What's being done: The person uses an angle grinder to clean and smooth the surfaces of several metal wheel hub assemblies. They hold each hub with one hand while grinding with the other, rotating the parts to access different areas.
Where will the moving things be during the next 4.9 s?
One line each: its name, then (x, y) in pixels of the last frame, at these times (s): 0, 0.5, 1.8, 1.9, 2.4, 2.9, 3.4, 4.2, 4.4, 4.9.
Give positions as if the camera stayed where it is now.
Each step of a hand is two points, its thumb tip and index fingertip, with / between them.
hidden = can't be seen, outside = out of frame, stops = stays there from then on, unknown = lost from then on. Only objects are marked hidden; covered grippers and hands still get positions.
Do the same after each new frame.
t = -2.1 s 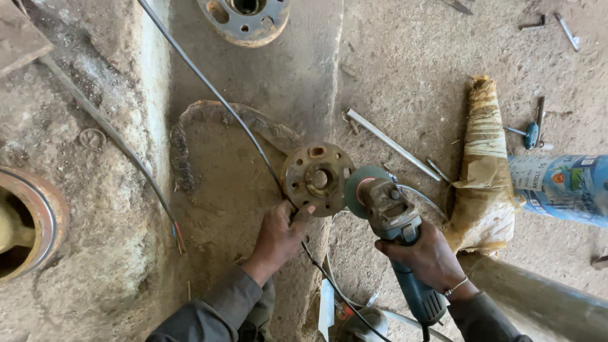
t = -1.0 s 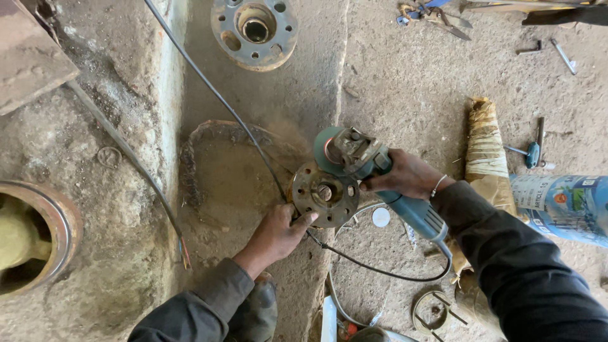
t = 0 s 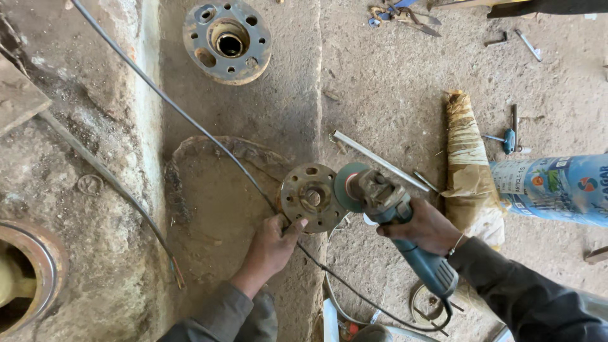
left hand: (303, 221)/(299, 227) (269, 185)/(261, 197) (274, 188)/(261, 172) (271, 190)/(262, 169) (272, 192)/(265, 172) (272, 192)/(269, 172) (270, 192)/(268, 173) (270, 194)/(266, 173) (270, 194)/(262, 171) (302, 169)/(280, 168)
right hand: (382, 234)/(391, 212) (415, 260)/(417, 252) (368, 255)/(378, 239) (363, 257)/(374, 233) (353, 252)/(366, 216) (352, 225)/(358, 192) (345, 215)/(344, 171) (353, 226)/(352, 185) (357, 247)/(358, 204) (356, 248)/(362, 207)

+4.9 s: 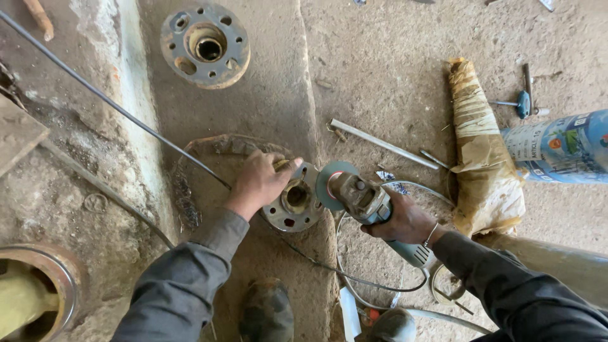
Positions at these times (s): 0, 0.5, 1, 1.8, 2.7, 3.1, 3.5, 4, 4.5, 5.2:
left hand: (301, 162)/(280, 163) (244, 159)/(240, 174) (256, 156)/(254, 186) (278, 186)/(283, 187) (251, 191)/(260, 175) (252, 194)/(254, 170) (253, 197)/(252, 168) (261, 213)/(269, 185) (270, 216)/(283, 191) (257, 205)/(250, 172)
right hand: (364, 234)/(368, 192) (364, 246)/(365, 209) (373, 232)/(377, 196) (384, 238)/(384, 203) (377, 253)/(374, 199) (373, 262)/(365, 201) (369, 267)/(369, 210) (379, 239)/(370, 185) (381, 241)/(374, 193) (369, 260)/(370, 207)

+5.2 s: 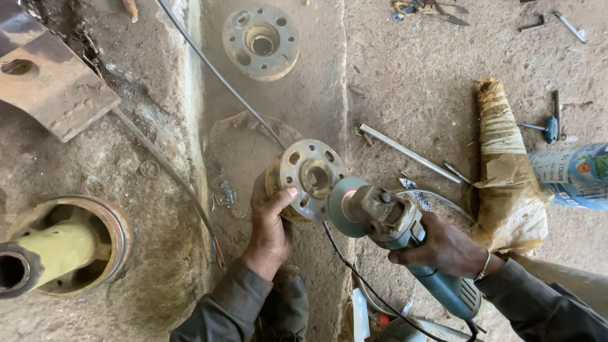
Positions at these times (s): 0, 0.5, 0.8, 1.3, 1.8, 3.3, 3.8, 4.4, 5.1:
left hand: (291, 192)/(285, 163) (258, 176)/(284, 158) (260, 179)/(287, 160) (262, 188)/(290, 168) (267, 188)/(291, 167) (299, 196)/(309, 175) (307, 204)/(314, 181) (291, 201)/(315, 184) (308, 204)/(330, 217)
right hand: (391, 260)/(394, 211) (394, 264)/(411, 235) (395, 269)/(405, 233) (403, 257)/(397, 220) (398, 271)/(393, 233) (405, 267)/(382, 236) (399, 257)/(375, 238) (419, 236)/(405, 201) (415, 257)/(413, 200)

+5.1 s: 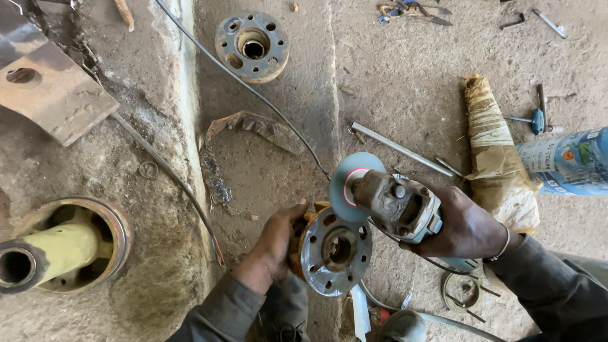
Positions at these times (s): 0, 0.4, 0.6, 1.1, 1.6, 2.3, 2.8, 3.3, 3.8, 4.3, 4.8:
left hand: (303, 201)/(325, 213) (306, 202)/(328, 221) (300, 200)/(325, 211) (270, 191)/(301, 193) (259, 178)/(287, 166) (272, 184)/(297, 177) (272, 184)/(287, 187) (270, 185)/(291, 185) (267, 186)/(287, 183) (261, 185)/(287, 175) (258, 187)/(281, 176)
right hand: (409, 247)/(403, 192) (405, 253)/(399, 187) (406, 253)/(401, 186) (411, 252)/(396, 192) (400, 272)/(394, 209) (395, 268)/(379, 217) (393, 269)/(388, 206) (395, 269)/(391, 204) (391, 269)/(390, 203) (393, 272)/(385, 209) (388, 272)/(379, 214)

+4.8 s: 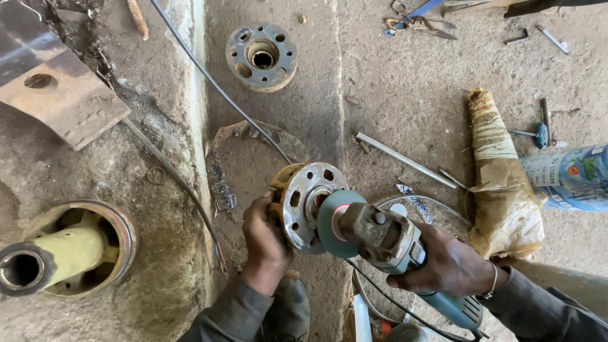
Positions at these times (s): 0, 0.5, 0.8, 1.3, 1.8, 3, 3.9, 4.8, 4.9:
left hand: (263, 195)/(286, 184) (256, 194)/(281, 183) (242, 200)/(269, 185) (150, 313)/(162, 277) (193, 293)/(192, 284) (318, 168)/(302, 140) (305, 198)/(288, 168) stops
right hand: (391, 284)/(383, 225) (405, 285)/(401, 224) (483, 255)/(458, 222) unknown

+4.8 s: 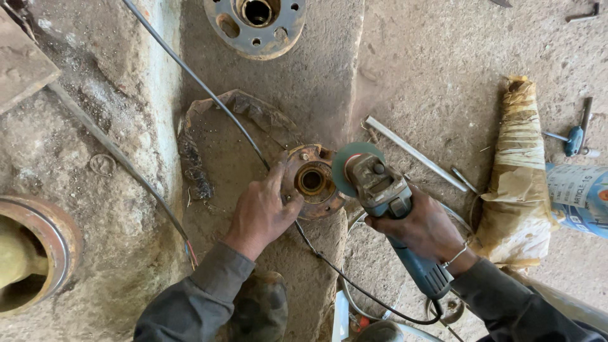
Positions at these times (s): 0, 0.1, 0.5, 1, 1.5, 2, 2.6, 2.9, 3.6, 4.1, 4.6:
left hand: (297, 195)/(282, 152) (297, 195)/(282, 150) (299, 193)/(284, 150) (301, 193)/(282, 149) (302, 190)/(284, 151) (303, 191)/(282, 149) (302, 190)/(283, 153) (302, 193)/(284, 149) (302, 189)/(282, 150) (302, 187)/(277, 151) (295, 193)/(267, 168)
right hand: (369, 224)/(391, 197) (369, 220)/(387, 192) (374, 226)/(392, 200) (378, 230)/(399, 201) (377, 227)/(392, 198) (393, 252)/(407, 220) (382, 245)/(401, 209) (382, 249)/(399, 212) (379, 221)/(394, 197) (380, 235)/(398, 204) (373, 254)/(391, 211)

